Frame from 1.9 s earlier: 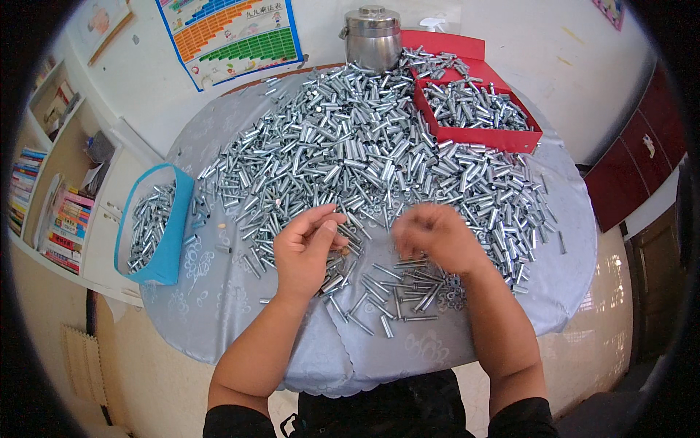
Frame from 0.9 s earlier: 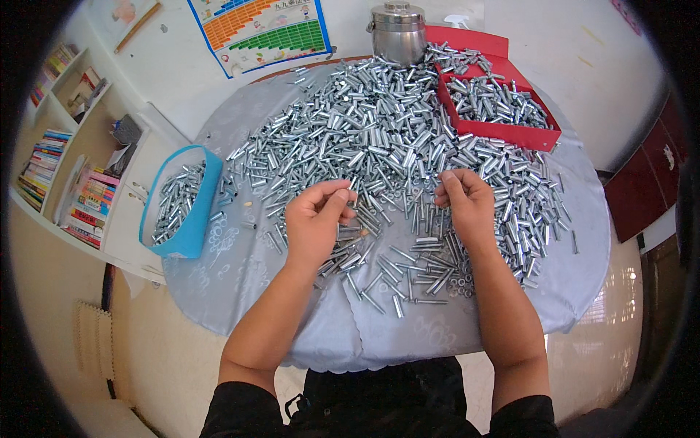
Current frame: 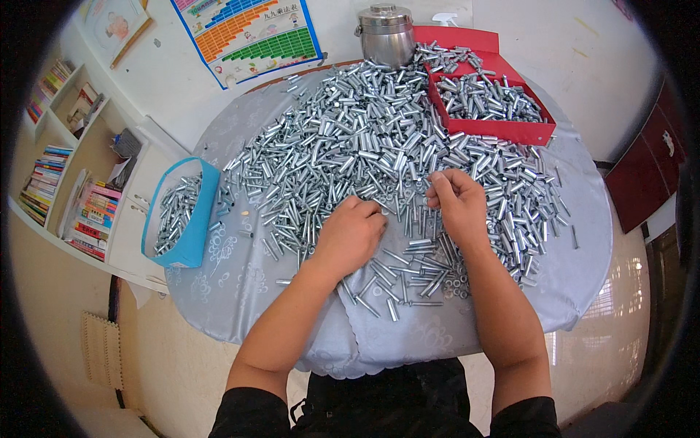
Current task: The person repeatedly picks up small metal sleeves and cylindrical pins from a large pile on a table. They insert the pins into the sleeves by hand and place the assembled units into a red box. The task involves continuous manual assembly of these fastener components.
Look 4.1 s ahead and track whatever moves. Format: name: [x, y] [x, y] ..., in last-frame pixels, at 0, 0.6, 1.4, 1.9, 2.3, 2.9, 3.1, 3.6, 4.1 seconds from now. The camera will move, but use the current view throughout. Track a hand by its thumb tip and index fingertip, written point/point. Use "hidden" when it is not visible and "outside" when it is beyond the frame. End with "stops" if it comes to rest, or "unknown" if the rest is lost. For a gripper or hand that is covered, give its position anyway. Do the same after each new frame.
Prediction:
silver threaded pin: hidden [368, 198] [383, 203] [382, 203] [361, 189] [361, 191] [364, 192] [368, 194] [384, 206]
silver metal sleeve: hidden hidden [395, 199] [385, 203] [362, 188] [362, 190] [364, 191] [370, 194] [386, 205]
left hand: [380, 231]/[383, 222] [348, 197]/[355, 192] [365, 207]/[375, 198] [366, 208]/[373, 197] [348, 197]/[353, 189] [350, 198]/[355, 189] [352, 200]/[357, 190] [356, 202]/[362, 192] [371, 211]/[378, 202]
right hand: [436, 176]/[430, 184] [426, 185]/[423, 186] [409, 206]/[408, 196] [407, 204]/[407, 198] [400, 225]/[392, 214] [404, 225]/[401, 217] [403, 230]/[401, 222] [405, 234]/[404, 228] [406, 207]/[407, 203]

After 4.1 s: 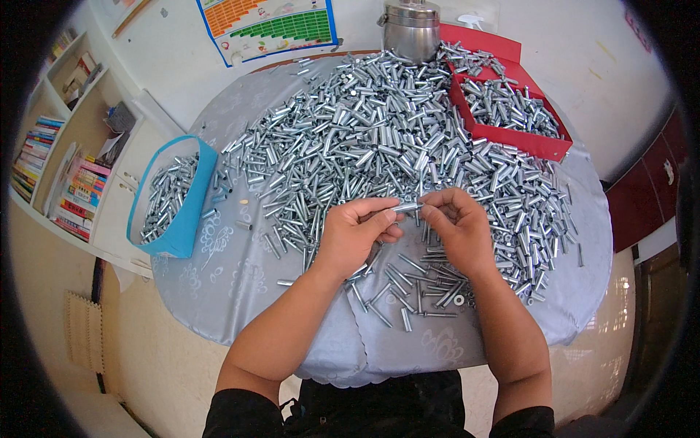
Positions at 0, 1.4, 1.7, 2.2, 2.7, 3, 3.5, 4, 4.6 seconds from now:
silver threaded pin: [404, 208] [387, 192] [394, 197] [404, 206] [387, 192] [392, 194] [393, 194] [400, 203] [402, 207]
silver metal sleeve: [406, 207] [388, 191] [395, 197] [405, 206] [388, 191] [393, 193] [394, 193] [402, 203] [403, 206]
left hand: [390, 212]/[397, 203] [374, 199]/[380, 189] [381, 204]/[386, 194] [389, 211]/[397, 202] [374, 198]/[380, 189] [376, 200]/[382, 190] [376, 200]/[382, 190] [386, 208]/[392, 197] [389, 211]/[395, 200]
right hand: [427, 211]/[428, 207] [406, 232]/[403, 226] [425, 207]/[425, 203] [423, 209]/[423, 199] [432, 206]/[430, 192] [414, 221]/[415, 195] [419, 240]/[417, 229] [428, 208]/[426, 198] [427, 208]/[424, 207]

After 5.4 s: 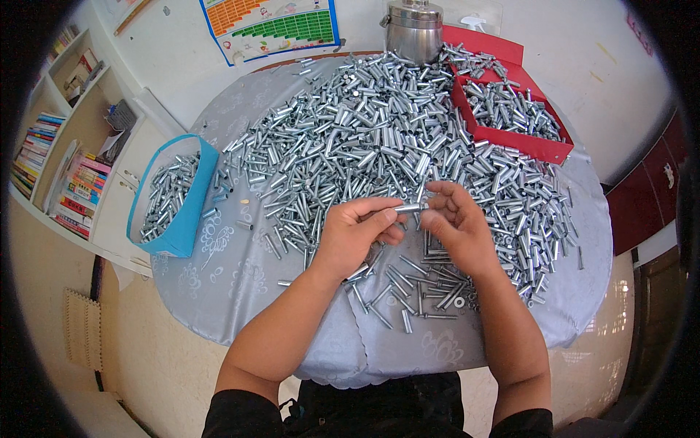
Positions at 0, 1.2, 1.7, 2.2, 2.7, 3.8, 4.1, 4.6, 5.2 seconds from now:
left hand: [392, 212]/[399, 203] [392, 212]/[400, 204] [393, 215]/[402, 206] [365, 195]/[372, 186] [363, 193]/[367, 186] [382, 218]/[385, 209] [384, 210]/[385, 200] [385, 212]/[389, 196] [380, 214]/[387, 204]
right hand: [431, 207]/[425, 208] [421, 221]/[423, 220] [427, 213]/[424, 214] [507, 166]/[488, 156] [487, 177]/[473, 180] [483, 179]/[470, 184] [457, 190]/[454, 182] [442, 204]/[442, 191] [441, 201]/[439, 193]

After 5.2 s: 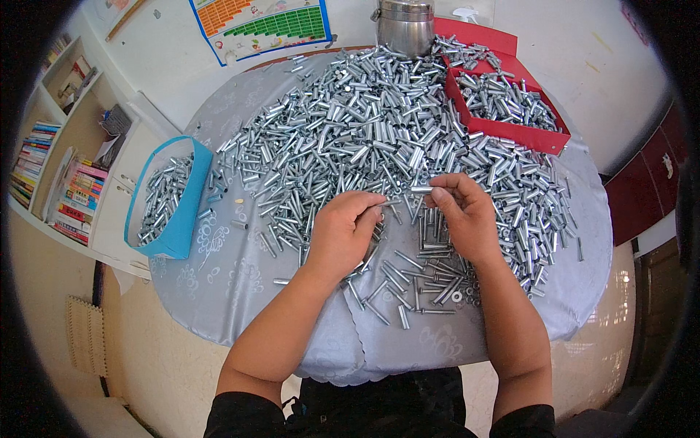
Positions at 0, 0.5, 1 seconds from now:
silver metal sleeve: [422, 189] [414, 199] [408, 203]
right hand: [435, 194]/[433, 186] [427, 202]/[424, 196] [419, 211]/[418, 196]

